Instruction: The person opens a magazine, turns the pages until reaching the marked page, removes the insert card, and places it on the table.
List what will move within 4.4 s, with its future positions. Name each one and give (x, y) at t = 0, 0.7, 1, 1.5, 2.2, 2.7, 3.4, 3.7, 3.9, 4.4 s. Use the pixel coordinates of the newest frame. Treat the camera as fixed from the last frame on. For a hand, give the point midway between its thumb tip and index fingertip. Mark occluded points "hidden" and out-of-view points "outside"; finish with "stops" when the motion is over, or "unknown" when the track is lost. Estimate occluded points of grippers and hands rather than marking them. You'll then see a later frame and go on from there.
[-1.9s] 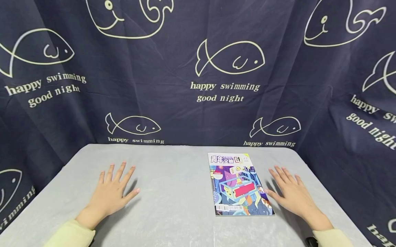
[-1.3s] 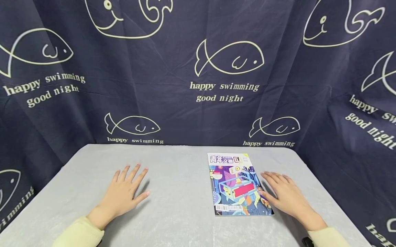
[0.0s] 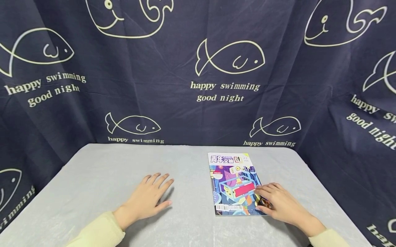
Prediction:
left hand: (175, 191) (189, 199) (194, 200) (204, 203) (214, 205) (220, 207) (227, 210) (229, 211) stops
right hand: (259, 202) (260, 209) (261, 209) (262, 209) (266, 206) (266, 204) (266, 199) (266, 197) stops

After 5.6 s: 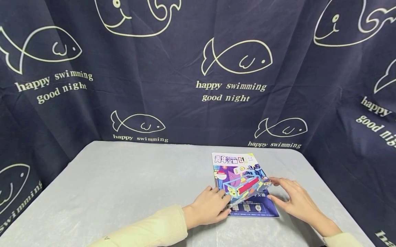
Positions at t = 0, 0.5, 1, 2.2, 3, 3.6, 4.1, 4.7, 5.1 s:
colorful magazine: (243, 184) (242, 184) (242, 184) (241, 183) (238, 183) (230, 182) (224, 183) (218, 183) (217, 183)
left hand: (233, 206) (233, 203) (235, 201) (235, 200) (229, 199) (224, 201) (222, 202) (220, 204) (220, 205)
right hand: (274, 189) (272, 193) (268, 202) unknown

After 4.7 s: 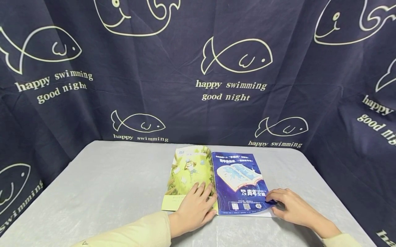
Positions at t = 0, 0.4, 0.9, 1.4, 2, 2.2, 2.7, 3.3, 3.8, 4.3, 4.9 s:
left hand: (220, 203) (220, 205) (223, 207) (226, 208) (230, 207) (230, 207) (230, 205) (228, 203) (227, 200) (226, 197) (226, 193)
right hand: (273, 206) (273, 205) (273, 202) (273, 199) (273, 195) (272, 194) (273, 193) (275, 186) (270, 193) (268, 201) (267, 206)

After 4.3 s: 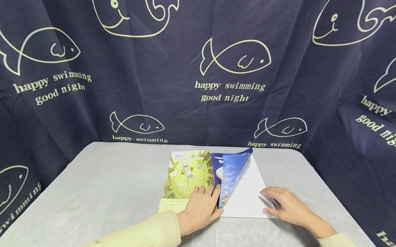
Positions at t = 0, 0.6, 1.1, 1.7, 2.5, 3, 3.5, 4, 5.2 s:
left hand: (225, 198) (225, 194) (227, 195) (227, 197) (225, 200) (223, 202) (222, 203) (223, 206) (227, 209)
right hand: (268, 202) (266, 206) (266, 209) (267, 209) (269, 212) (269, 212) (273, 209) (273, 209) (271, 199)

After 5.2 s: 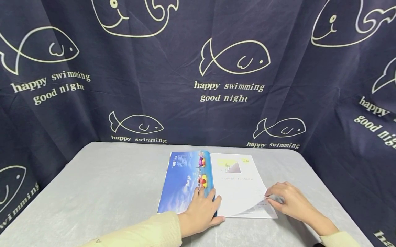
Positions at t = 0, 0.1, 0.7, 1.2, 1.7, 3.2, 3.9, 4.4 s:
left hand: (226, 209) (226, 209) (226, 210) (226, 208) (225, 206) (225, 198) (228, 198) (228, 200)
right hand: (270, 199) (270, 198) (270, 195) (271, 194) (273, 188) (264, 210) stops

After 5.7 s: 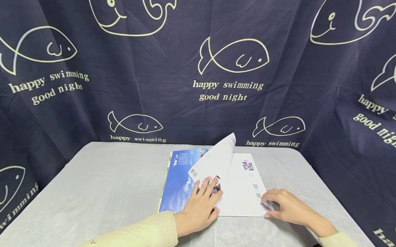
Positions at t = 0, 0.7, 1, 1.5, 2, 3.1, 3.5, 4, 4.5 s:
right hand: (268, 211) (270, 210) (270, 210) (270, 209) (270, 204) (269, 196) (269, 195) (268, 189) (268, 185)

